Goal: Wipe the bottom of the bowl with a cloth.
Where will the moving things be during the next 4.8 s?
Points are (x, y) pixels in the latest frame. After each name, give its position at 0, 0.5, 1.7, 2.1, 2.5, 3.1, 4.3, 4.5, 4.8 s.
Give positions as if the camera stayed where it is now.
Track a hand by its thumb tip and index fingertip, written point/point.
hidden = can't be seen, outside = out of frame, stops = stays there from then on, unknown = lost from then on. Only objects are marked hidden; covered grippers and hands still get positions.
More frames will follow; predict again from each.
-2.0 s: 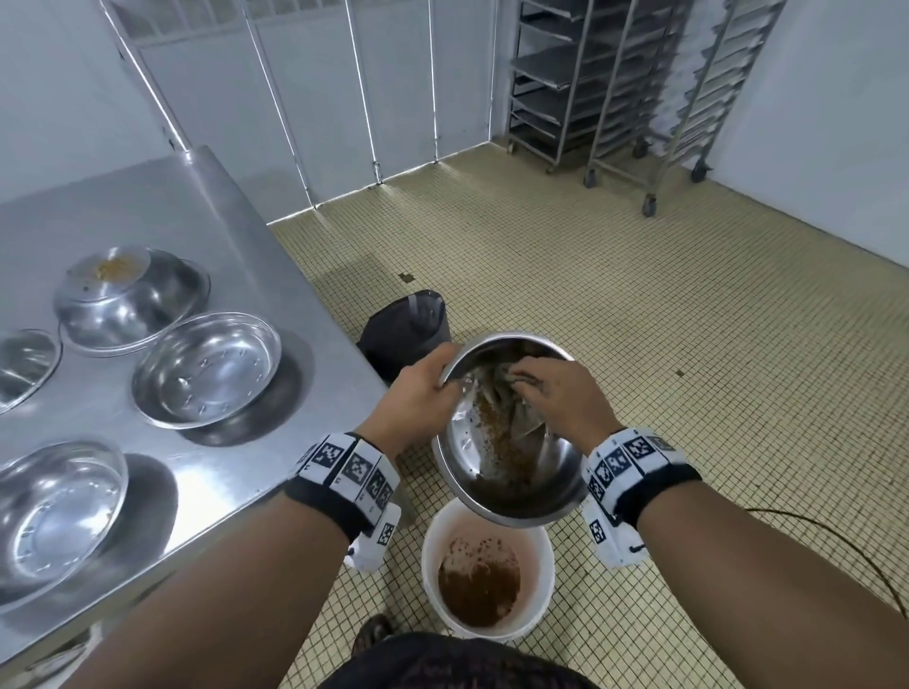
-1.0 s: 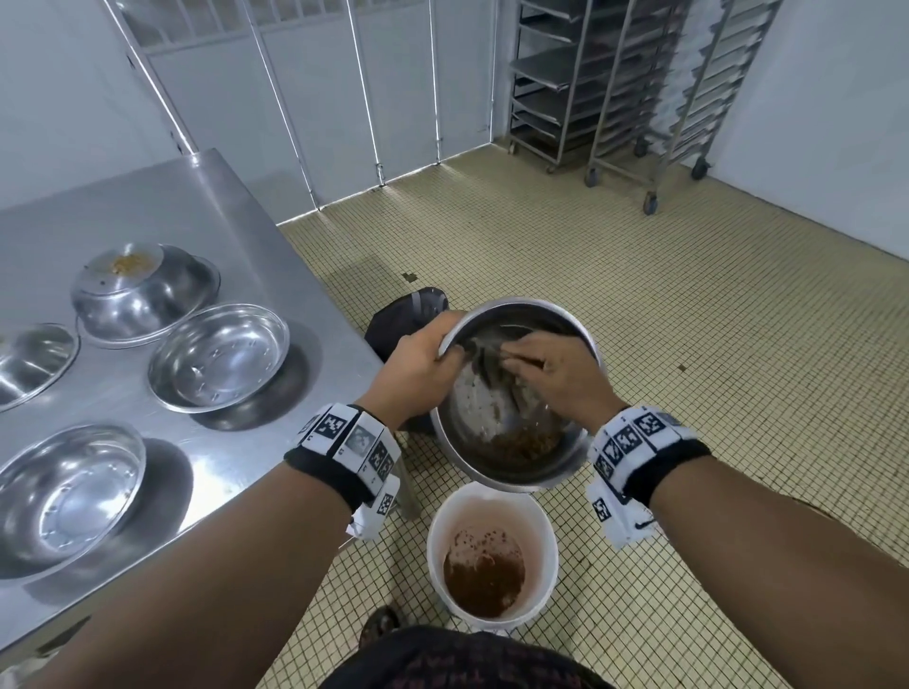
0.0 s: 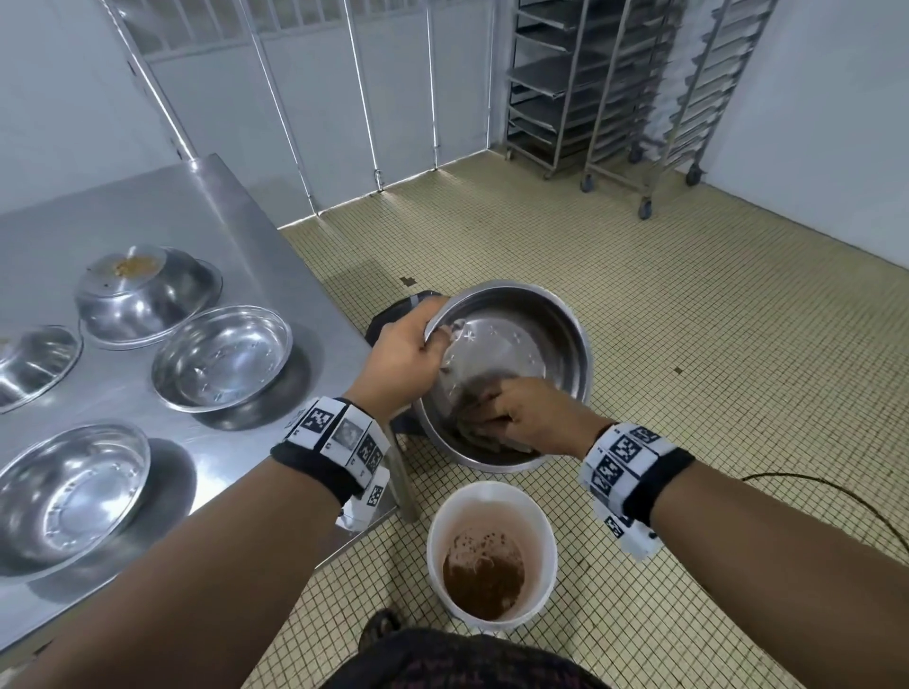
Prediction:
stainless steel bowl: (503, 375) (499, 385) (476, 390) (481, 385) (485, 390) (489, 398) (484, 391) (499, 384) (484, 378)
grey-brown cloth: (480, 415) (520, 402) (512, 446) (486, 417) (487, 443) (493, 394) (493, 359) (458, 369) (443, 417)
left hand: (448, 322)/(465, 312) (451, 333)/(465, 323) (433, 347)/(445, 326) (438, 339)/(451, 319) (442, 349)/(453, 326) (443, 356)/(453, 336) (431, 353)/(438, 342) (430, 349)/(440, 333) (415, 341)/(423, 329)
right hand: (481, 427)/(464, 421) (528, 399)/(518, 395) (511, 434)/(500, 440) (485, 421)/(474, 416) (486, 449)/(472, 442) (496, 402)/(491, 401) (502, 356)/(496, 345) (464, 367)/(456, 356) (433, 429)/(420, 416)

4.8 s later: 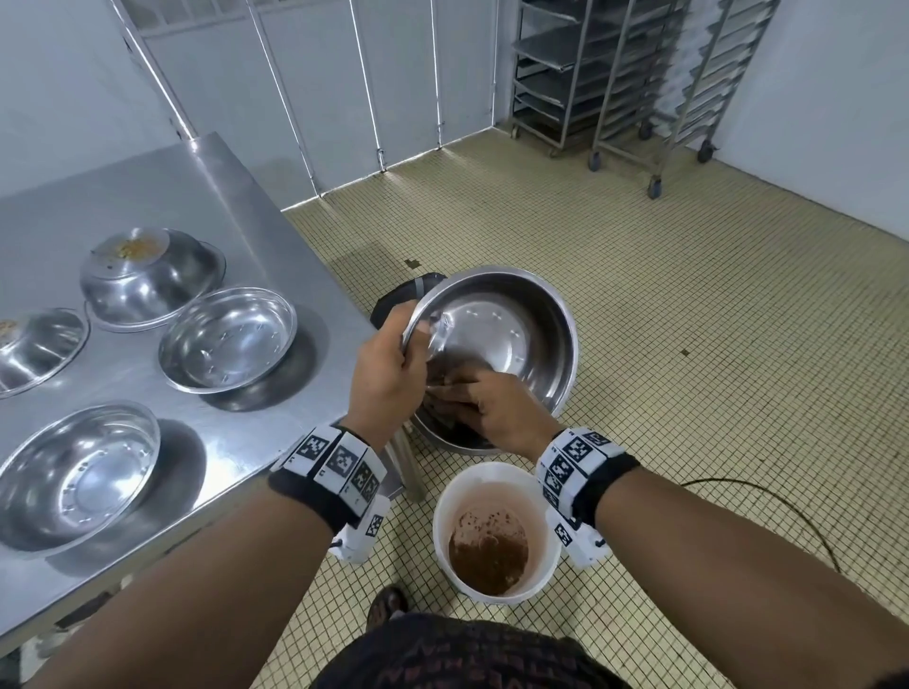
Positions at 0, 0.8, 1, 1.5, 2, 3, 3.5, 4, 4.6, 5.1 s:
stainless steel bowl: (490, 358) (478, 368) (490, 365) (471, 355) (485, 362) (484, 377) (493, 381) (502, 373) (508, 383) (508, 383)
grey-brown cloth: (449, 398) (496, 370) (492, 390) (484, 423) (509, 347) (503, 300) (512, 316) (535, 296) stops
left hand: (421, 320)/(428, 309) (424, 326)/(426, 321) (435, 324)/(441, 315) (412, 315)/(416, 312) (435, 316)/(439, 313) (427, 325)/(438, 317) (432, 326)/(444, 316) (443, 313)/(455, 304) (450, 319)/(466, 309) (452, 309)/(465, 306)
right hand: (439, 409)/(426, 397) (510, 379)/(505, 377) (491, 397)/(480, 387) (480, 433)/(476, 432) (516, 365)/(504, 348) (503, 298)/(509, 269) (506, 288)/(502, 258) (524, 271)/(528, 245) (549, 255)/(573, 261) (524, 319)/(553, 284)

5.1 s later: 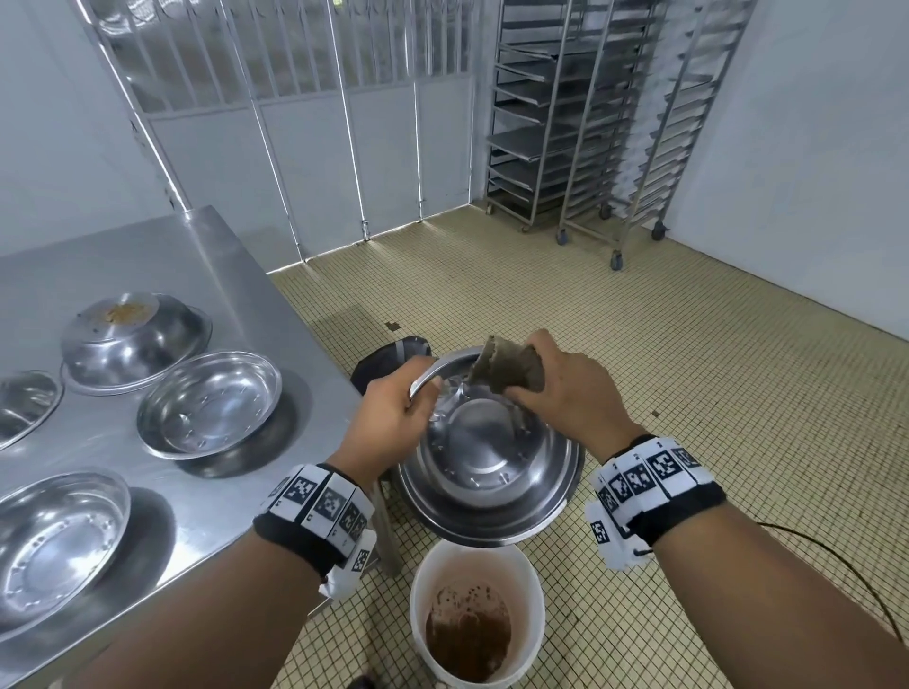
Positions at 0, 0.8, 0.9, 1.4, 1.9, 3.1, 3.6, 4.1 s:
stainless steel bowl: (489, 448) (494, 427) (496, 427) (504, 427) (506, 431) (499, 401) (509, 402) (501, 393)
grey-brown cloth: (506, 365) (549, 381) (549, 384) (551, 373) (550, 375) (563, 361) (559, 344) (558, 347)
left hand: (436, 377)/(448, 375) (432, 376)/(448, 360) (437, 369)/(458, 357) (453, 356)/(471, 349) (464, 360)/(478, 361) (446, 337)/(464, 336) (454, 340)/(470, 334) (454, 333)/(468, 321)
right hand: (502, 386)/(527, 355) (544, 382)/(565, 338) (545, 385)/(561, 343) (546, 366)/(553, 363) (544, 374)/(550, 364) (547, 363)/(566, 347) (550, 345)/(568, 331) (555, 345)/(564, 330)

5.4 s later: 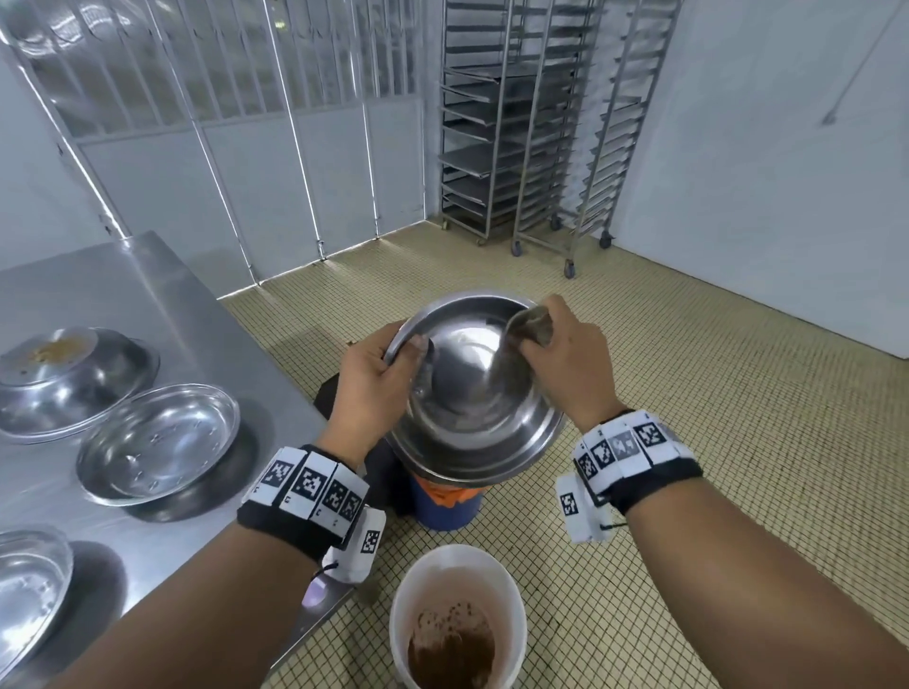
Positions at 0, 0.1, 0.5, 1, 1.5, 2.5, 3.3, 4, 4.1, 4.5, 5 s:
stainless steel bowl: (474, 389) (480, 389) (464, 377) (458, 358) (458, 366) (472, 377) (458, 348) (461, 360) (468, 380) (462, 357) (464, 350)
grey-brown cloth: (521, 337) (520, 324) (533, 354) (530, 350) (522, 335) (518, 318) (530, 355) (533, 348) (523, 329) (535, 347) (528, 368)
left hand: (415, 335)/(430, 334) (420, 337)/(434, 334) (402, 332)/(418, 338) (390, 333)/(406, 322) (399, 316)/(416, 310) (410, 330)/(428, 335) (385, 323)/(404, 316) (396, 319)/(412, 316) (410, 330)/(424, 335) (399, 321)/(413, 319) (395, 320)/(411, 317)
right hand: (518, 334)/(532, 314) (515, 322)/(526, 304) (520, 355)/(541, 331) (517, 339)/(534, 329) (518, 328)/(531, 317) (520, 320)/(532, 300) (517, 341)/(535, 334) (520, 343)/(538, 324) (523, 329)/(532, 307) (520, 342)/(539, 323) (515, 352)/(537, 339)

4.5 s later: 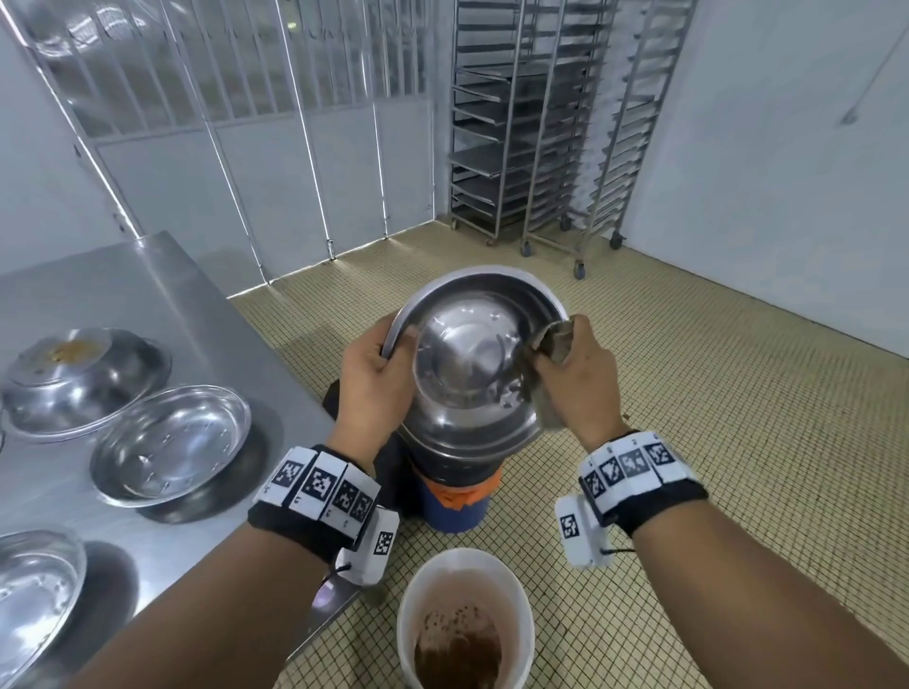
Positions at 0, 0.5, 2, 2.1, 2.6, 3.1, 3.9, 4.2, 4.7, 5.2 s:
stainless steel bowl: (474, 364) (477, 357) (487, 385) (476, 358) (480, 357) (484, 373) (469, 351) (481, 380) (486, 386) (475, 365)
grey-brown cloth: (548, 354) (541, 376) (532, 319) (541, 329) (549, 332) (540, 324) (545, 338) (536, 318) (543, 324) (551, 346)
left hand: (411, 328)/(425, 326) (407, 326)/(424, 324) (439, 324)/(452, 333) (416, 311)/(433, 318) (420, 311)/(438, 317) (425, 319)/(440, 334) (403, 313)/(420, 301) (420, 333)/(436, 330) (429, 337)/(442, 347) (407, 340)/(422, 324)
right hand: (533, 349)/(553, 330) (528, 359)/(551, 346) (533, 319)/(539, 299) (538, 329)/(551, 309) (544, 328)/(558, 312) (541, 320)/(552, 303) (533, 330)/(548, 320) (536, 321)/(546, 304) (538, 327)/(549, 312) (542, 337)/(555, 328)

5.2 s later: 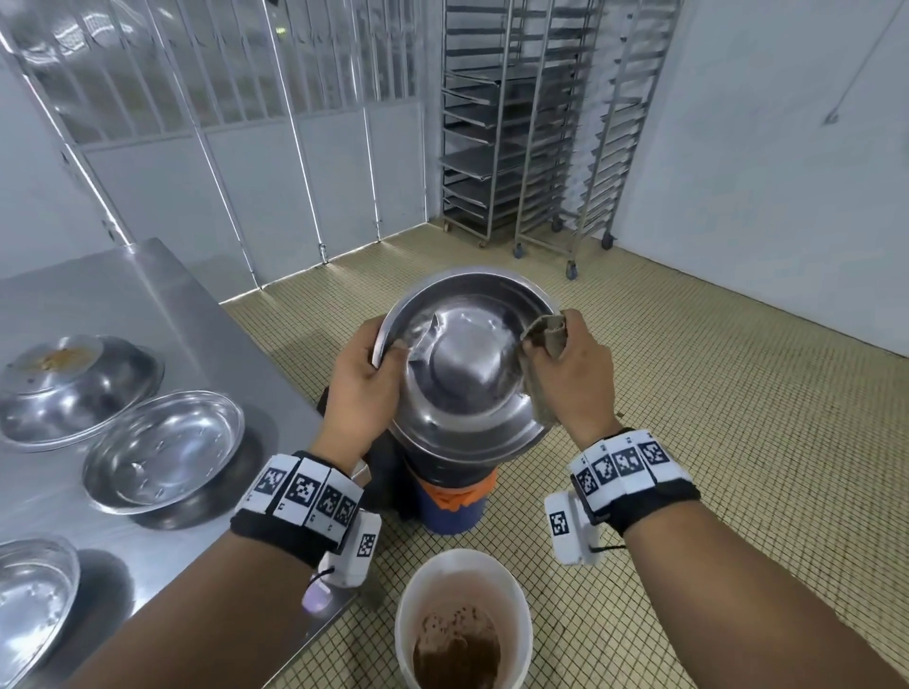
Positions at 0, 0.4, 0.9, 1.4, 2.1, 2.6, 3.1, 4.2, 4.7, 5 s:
stainless steel bowl: (467, 365) (464, 370) (463, 370) (464, 357) (455, 338) (459, 340) (458, 320) (433, 368) (412, 412) (430, 437)
grey-brown cloth: (541, 345) (523, 313) (526, 319) (534, 319) (531, 340) (533, 351) (528, 353) (498, 338) (496, 376) (456, 405)
left hand: (399, 342)/(413, 326) (399, 328)/(414, 322) (394, 333)/(409, 333) (398, 326)/(413, 328) (387, 305)/(406, 298) (389, 312)/(406, 306) (385, 307)/(403, 299) (393, 281)/(418, 320) (389, 373)/(396, 374) (395, 398)/(423, 410)
right hand: (532, 337)/(545, 327) (520, 314)/(525, 300) (520, 318)/(531, 303) (522, 317)/(537, 305) (516, 327)/(533, 312) (518, 335)/(537, 325) (511, 334)/(534, 324) (496, 339)/(498, 329) (487, 350)/(485, 348) (453, 367)/(453, 355)

